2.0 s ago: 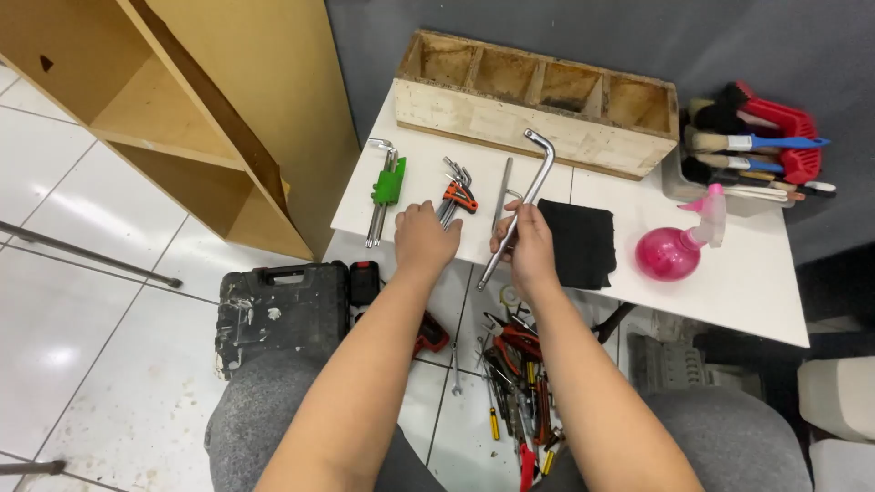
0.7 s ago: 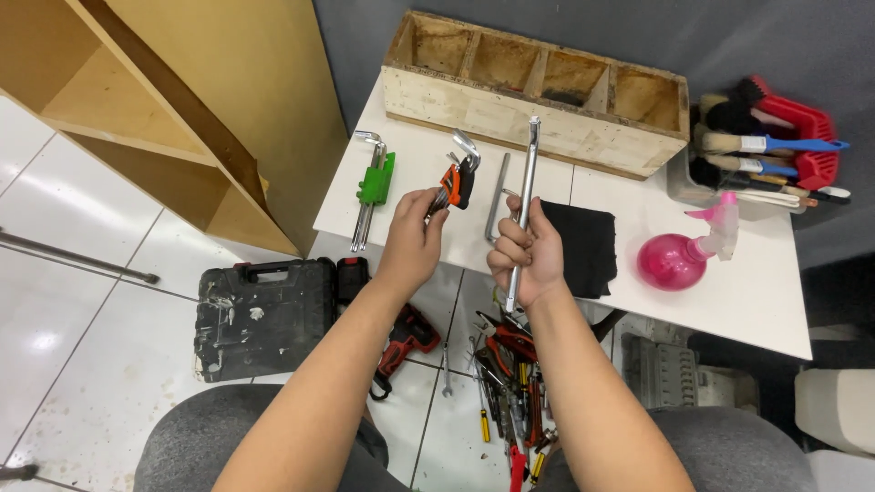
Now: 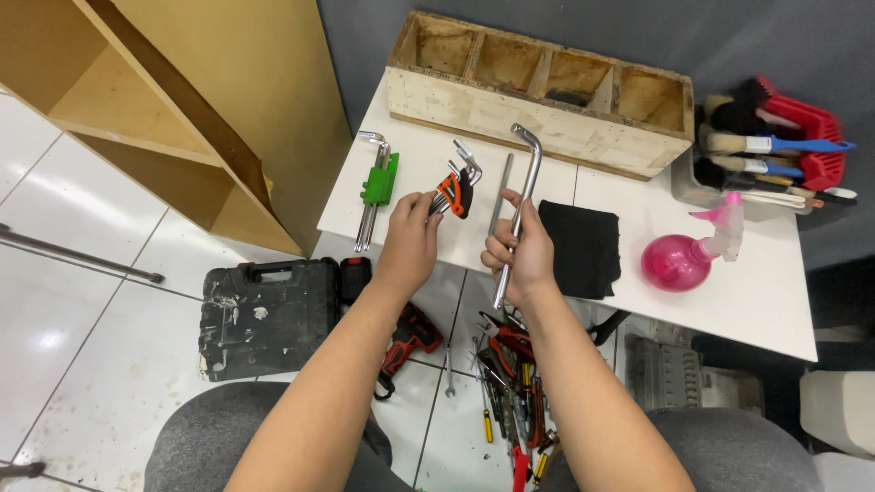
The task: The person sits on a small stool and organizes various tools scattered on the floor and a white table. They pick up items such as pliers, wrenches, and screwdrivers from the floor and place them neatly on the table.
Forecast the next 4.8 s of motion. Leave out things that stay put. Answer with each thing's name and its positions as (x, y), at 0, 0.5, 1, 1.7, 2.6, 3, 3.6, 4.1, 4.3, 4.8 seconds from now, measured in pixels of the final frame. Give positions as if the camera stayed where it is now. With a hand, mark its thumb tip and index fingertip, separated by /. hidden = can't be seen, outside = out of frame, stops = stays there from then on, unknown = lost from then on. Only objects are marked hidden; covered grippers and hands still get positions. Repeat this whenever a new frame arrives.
hex key set in orange holder: (454, 193) (456, 199) (444, 193) (432, 183) stops
chrome L-shaped socket wrench: (521, 212) (503, 215) (474, 222) (432, 203) (423, 210) (437, 179) stops
large steel hex key: (502, 189) (502, 189) (502, 189) (502, 189) (502, 189) (502, 189) (506, 201) (507, 174) (497, 189) (481, 202)
small thin hex key: hidden (509, 203) (509, 203) (509, 203) (509, 203) (509, 218) (512, 226) (517, 202) stops
left hand: (437, 214)/(433, 194) (437, 224)/(431, 205) (425, 234)/(420, 204) (419, 218)/(414, 200) (431, 212)/(418, 202) (444, 215)/(441, 193) (503, 216)/(518, 202) (522, 177)/(513, 163) (493, 178)/(493, 171) (477, 212)/(479, 209)
right hand: (526, 198)/(501, 195) (514, 202)/(494, 200) (484, 211)/(479, 205) (452, 193)/(460, 201) (451, 197)/(463, 199) (488, 247)/(506, 231) (517, 217)/(519, 216) (493, 215)/(498, 195) (488, 217)/(495, 197) (476, 219)/(480, 211)

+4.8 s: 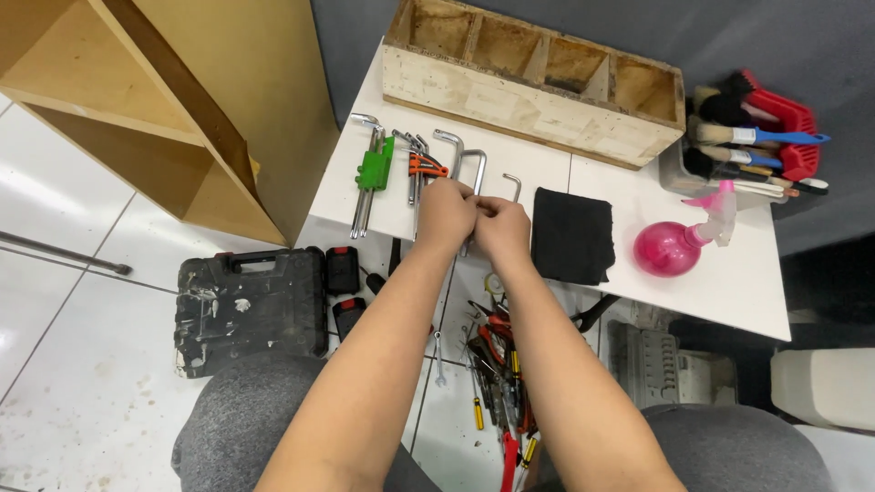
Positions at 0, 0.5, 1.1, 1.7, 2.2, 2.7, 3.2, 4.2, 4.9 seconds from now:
large steel hex key: (476, 191) (475, 194) (472, 200) (473, 225) stops
small thin hex key: (517, 194) (517, 194) (502, 204) (503, 222) stops
red-handled knife: (510, 456) (510, 456) (510, 456) (510, 456) (510, 456) (510, 456) (510, 456) (524, 457) (527, 432)
left hand: (471, 201)/(473, 198) (470, 204)/(469, 199) (463, 198)/(464, 193) (496, 324)/(496, 323) (442, 395)/(446, 387) (490, 391)/(498, 364) (487, 393)/(496, 373) (495, 444)/(511, 449) (472, 455)/(496, 456)
right hand: (471, 208)/(475, 200) (468, 206)/(479, 202) (496, 224)/(505, 219) (525, 299)/(514, 302) (535, 357)/(528, 359) (524, 393)/(527, 380) (513, 398)/(519, 379) (539, 399)/(541, 397) (532, 392)/(542, 385)

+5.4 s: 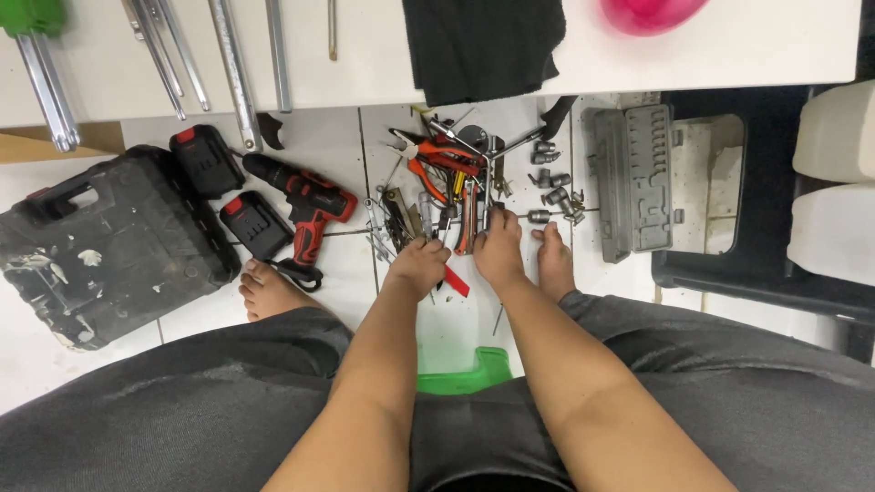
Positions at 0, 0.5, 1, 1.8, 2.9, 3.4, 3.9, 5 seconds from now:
orange and grey pliers: (424, 164) (424, 164) (424, 164) (392, 170) (357, 187) (373, 202) (381, 201) (351, 158)
red-handled snips: (451, 156) (451, 156) (451, 156) (451, 156) (451, 156) (430, 161) (424, 178) (430, 128)
red-handled knife: (453, 280) (422, 284) stops
left hand: (428, 276)/(434, 272) (431, 250)/(434, 228) (402, 251)/(405, 212) (394, 225)/(376, 203) (386, 183)/(373, 188) (402, 205)/(382, 202) (413, 204)/(393, 199) (407, 165)/(375, 162)
right hand: (483, 234)/(493, 210) (470, 213)/(485, 195) (436, 221)/(457, 194) (423, 180)/(427, 162) (404, 216)/(398, 192) (447, 186)/(447, 163) (430, 195)/(436, 188) (422, 192)/(419, 131)

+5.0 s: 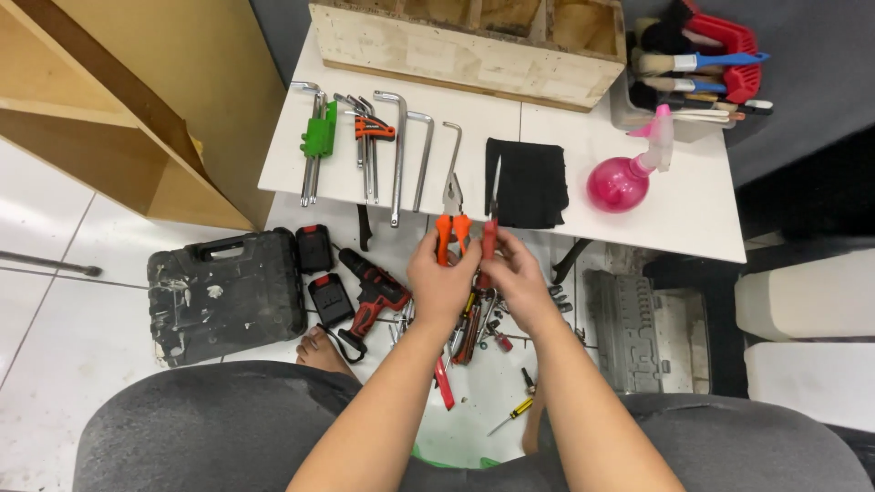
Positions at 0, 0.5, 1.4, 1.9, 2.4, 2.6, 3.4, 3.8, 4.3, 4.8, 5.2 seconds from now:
orange and grey pliers: (453, 228) (451, 164) (486, 154) (482, 155) (475, 153) (476, 150) (475, 163) stops
red-handled snips: (491, 230) (490, 162) (511, 163) (510, 167) (509, 161) (510, 160) (506, 169) stops
black folded cloth: (526, 183) (526, 183) (564, 173) stops
slim orange and black cutter: (468, 333) (468, 333) (468, 333) (468, 333) (468, 333) (468, 333) (468, 333) (466, 345) (465, 343) (483, 336) (456, 300)
left hand: (477, 242)/(457, 241) (472, 175)/(455, 183) (502, 169)/(471, 161) (499, 168)/(468, 165) (497, 163)/(458, 157) (497, 166)/(457, 153) (447, 287)/(447, 283) (423, 325)/(414, 304) (430, 330)/(418, 306) (440, 325)/(436, 302) (474, 310)/(463, 310)
right hand: (480, 262)/(483, 231) (474, 184)/(489, 168) (500, 197)/(525, 167) (491, 212)/(517, 170) (493, 204)/(522, 170) (493, 204)/(521, 172) (476, 282)/(481, 282) (465, 334)/(478, 324) (461, 336)/(482, 320) (475, 323)/(482, 318) (478, 307)/(463, 304)

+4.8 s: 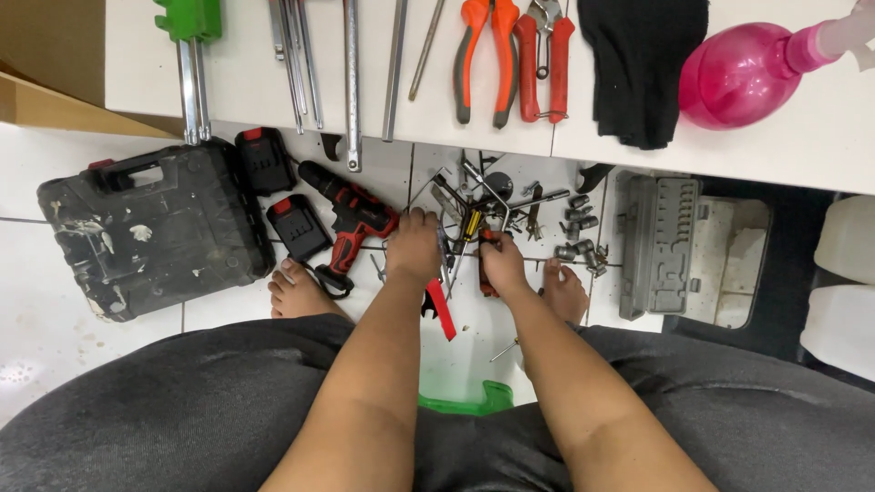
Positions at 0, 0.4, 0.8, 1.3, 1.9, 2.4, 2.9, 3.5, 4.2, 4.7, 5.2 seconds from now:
slim orange and black cutter: (488, 262) (455, 218) (436, 216) (394, 202) (391, 202) (401, 207) (408, 209) (403, 207) (422, 224) (436, 230) (445, 217)
metal scissors: hidden hidden hidden (464, 210) (461, 210) (464, 196) (460, 201) (443, 209) (441, 227) (451, 236) (465, 215)
Y-shaped socket wrench: (509, 208) (509, 208) (509, 203) (513, 220) stops
left hand: (435, 248)/(429, 219) (477, 232)/(463, 227) (449, 229)/(438, 225) (416, 207)/(413, 215) (415, 208)/(414, 218) (427, 218)/(419, 226) (427, 224)/(424, 225) (419, 218)/(417, 215) (464, 236)/(442, 222) (454, 265)/(446, 242) (482, 272)/(470, 244)
right hand: (479, 247)/(487, 235) (482, 226)/(463, 220) (491, 205)/(498, 189) (499, 206)/(503, 203) (463, 193)/(475, 185) (461, 194)/(471, 195) (453, 204)/(463, 206) (447, 204)/(449, 198) (437, 212)/(437, 209) (436, 245)/(445, 225) (447, 235)/(448, 201)

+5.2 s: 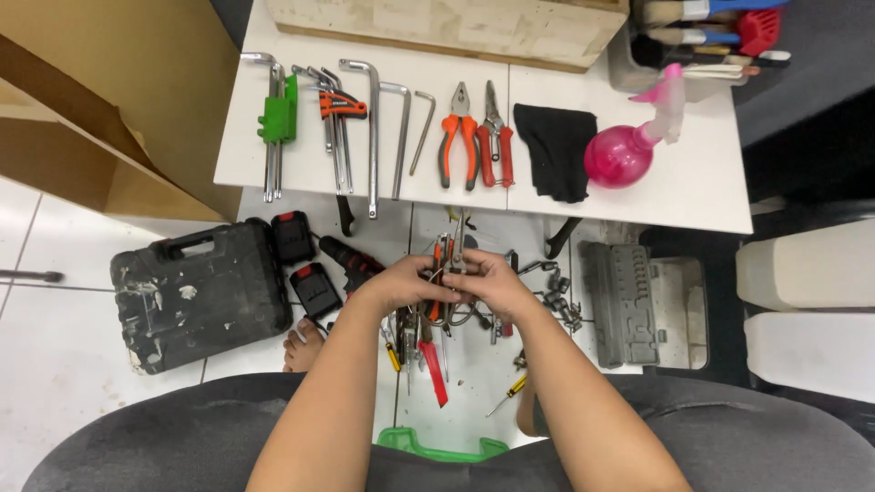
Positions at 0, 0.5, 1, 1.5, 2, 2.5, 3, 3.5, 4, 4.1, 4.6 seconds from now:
slim orange and black cutter: (439, 260) (464, 219) (472, 123) (476, 122) (475, 152) stops
metal scissors: (454, 267) (487, 191) (485, 130) (492, 125) (496, 135) (489, 159) stops
tarnished metal locking pliers: hidden (412, 311) hidden hidden hidden hidden (412, 307) (412, 306) (423, 303) (427, 305) (468, 325)
left hand: (468, 300)/(458, 285) (480, 208)/(462, 178) (471, 149)/(457, 132) (479, 138)/(445, 129) (464, 141)/(458, 141) (420, 278)/(419, 290) (424, 329)/(405, 321) (416, 328)/(405, 321) (428, 328)/(407, 325) (407, 332)/(399, 330) (419, 346)/(416, 341)
right hand: (441, 280)/(441, 257) (466, 187)/(478, 163) (474, 130)/(494, 113) (492, 127)/(505, 106) (499, 144)/(499, 133) (496, 254)/(490, 266) (435, 318)/(435, 314) (410, 319)/(420, 311) (424, 311)/(433, 314) (429, 310)/(437, 310) (468, 329)/(476, 325)

